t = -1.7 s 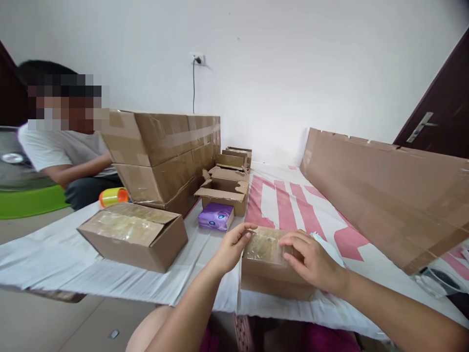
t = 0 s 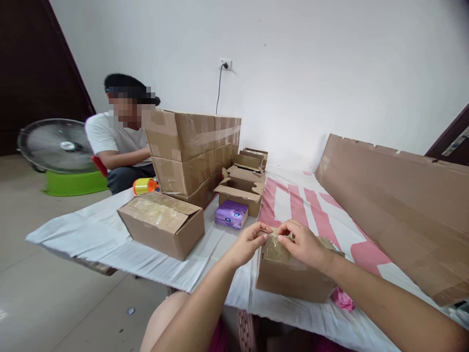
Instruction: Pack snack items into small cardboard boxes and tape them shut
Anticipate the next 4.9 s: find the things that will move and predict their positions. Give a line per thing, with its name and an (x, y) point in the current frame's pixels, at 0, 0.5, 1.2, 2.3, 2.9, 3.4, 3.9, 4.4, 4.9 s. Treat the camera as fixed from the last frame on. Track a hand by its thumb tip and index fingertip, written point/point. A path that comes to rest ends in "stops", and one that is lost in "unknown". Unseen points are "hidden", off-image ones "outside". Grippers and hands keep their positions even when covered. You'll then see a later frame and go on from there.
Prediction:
small taped cardboard box: (297, 267) (296, 271) (294, 272) (300, 266) (298, 262) (302, 255) stops
green utility knife: hidden hidden hidden hidden (291, 272) (289, 270) (284, 267) (291, 273) (308, 255)

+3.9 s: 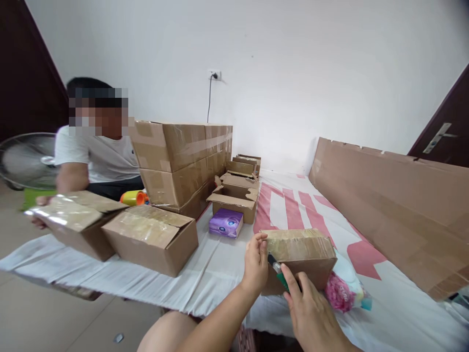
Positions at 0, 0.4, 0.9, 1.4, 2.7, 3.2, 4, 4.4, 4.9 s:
green utility knife: (281, 275) (289, 281) (305, 260) (271, 241) (407, 326) (361, 279) (289, 277) (287, 272) (284, 265)
left hand: (265, 241)/(266, 237) (264, 241)/(265, 237) (268, 249)/(266, 239) (269, 251)/(267, 241) (267, 247)/(267, 238) (277, 263)/(273, 233) (276, 262)/(272, 229) (271, 259)/(270, 230) (272, 256)/(270, 231)
right hand: (289, 291)/(281, 265) (292, 285)/(282, 266) (297, 266)/(301, 243) (278, 249)/(272, 239) (393, 321)/(392, 321) (361, 289)/(354, 263) (297, 295)/(288, 268) (291, 290)/(287, 264) (287, 280)/(284, 255)

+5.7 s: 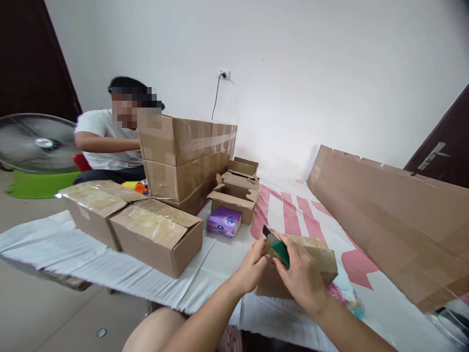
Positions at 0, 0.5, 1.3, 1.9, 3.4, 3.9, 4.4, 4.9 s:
small taped cardboard box: (299, 265) (300, 267) (295, 267) (297, 265) (297, 269) (301, 270) (265, 270) (252, 241)
green utility knife: (278, 247) (276, 246) (291, 253) (290, 281) (350, 233) outside (385, 340) (380, 315)
left hand: (269, 257)/(275, 235) (269, 261)/(278, 241) (267, 261)/(272, 232) (272, 266)/(273, 233) (275, 272)/(273, 236) (274, 269)/(277, 242) (235, 239)/(238, 239) (220, 233)/(220, 228)
right hand: (281, 256)/(279, 235) (283, 257)/(278, 242) (289, 259)/(288, 241) (297, 294)/(287, 267) (346, 239)/(349, 230) outside/(377, 348) (377, 344)/(377, 336) (382, 317)/(379, 311)

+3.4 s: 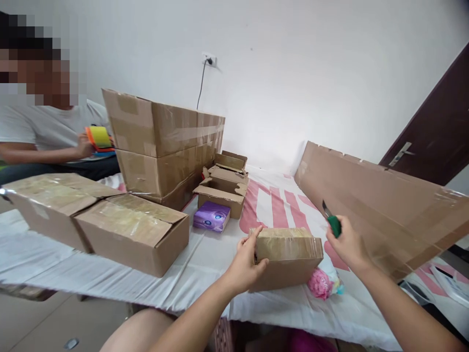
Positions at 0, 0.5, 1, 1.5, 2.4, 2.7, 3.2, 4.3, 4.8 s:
small taped cardboard box: (286, 257) (289, 258) (255, 260) (241, 233) (268, 245) (268, 245) (268, 245) (268, 245) (236, 202)
green utility knife: (333, 222) (353, 325) (358, 312) (354, 293) hidden hidden hidden hidden hidden
pink wet wipes pack: (323, 278) (323, 278) (323, 278) (323, 278) (319, 243) (315, 263) (249, 275) (232, 246) (212, 242)
left hand: (264, 262)/(262, 228) (263, 260)/(266, 234) (224, 233)/(227, 233) (208, 228)/(208, 223) (298, 241)/(291, 222) (279, 261)/(269, 251) (207, 265)/(189, 256) (229, 261)/(235, 235) (209, 262)/(216, 238)
right hand: (329, 227)/(332, 220) (367, 341)/(352, 320) (352, 317)/(353, 310) (356, 294)/(354, 289) (318, 247)/(313, 225) (318, 265)/(306, 242) (259, 281)/(254, 252) (259, 251)/(260, 237) (256, 208)/(248, 202)

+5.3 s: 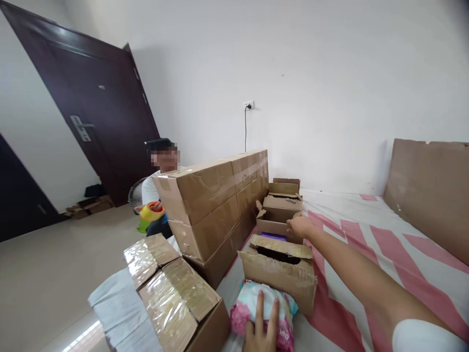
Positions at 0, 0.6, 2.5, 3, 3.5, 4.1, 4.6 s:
small taped cardboard box: (278, 271) (283, 219) (285, 211) stops
pink wet wipes pack: (264, 315) (274, 244) (277, 238) stops
small taped cardboard box: (183, 308) (183, 308) outside hidden hidden outside outside
small taped cardboard box: (150, 259) (150, 259) hidden (197, 349) stops
open cardboard box with notched flaps: (280, 222) (287, 192) stops
left hand: (263, 338)/(272, 301) (283, 261)/(279, 238) unknown
right hand: (286, 231)/(287, 226) (317, 248)/(312, 245) outside unknown

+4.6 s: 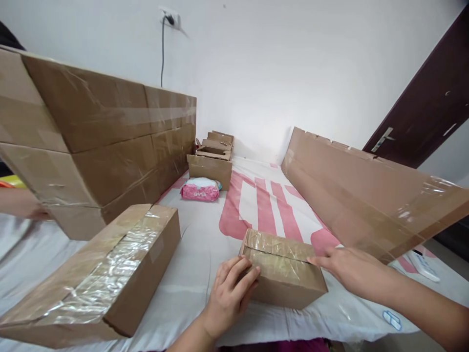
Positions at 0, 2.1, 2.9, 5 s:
green utility knife: (314, 262) (343, 290) stops
small taped cardboard box: (282, 268) (284, 279) (288, 280) (284, 269)
left hand: (249, 278)/(258, 270) (250, 291)/(257, 291) (237, 285)/(240, 269) (231, 297)/(232, 307)
right hand: (324, 261)/(308, 262) (288, 244)/(285, 231) (290, 245)/(282, 240) (387, 289)/(389, 289)

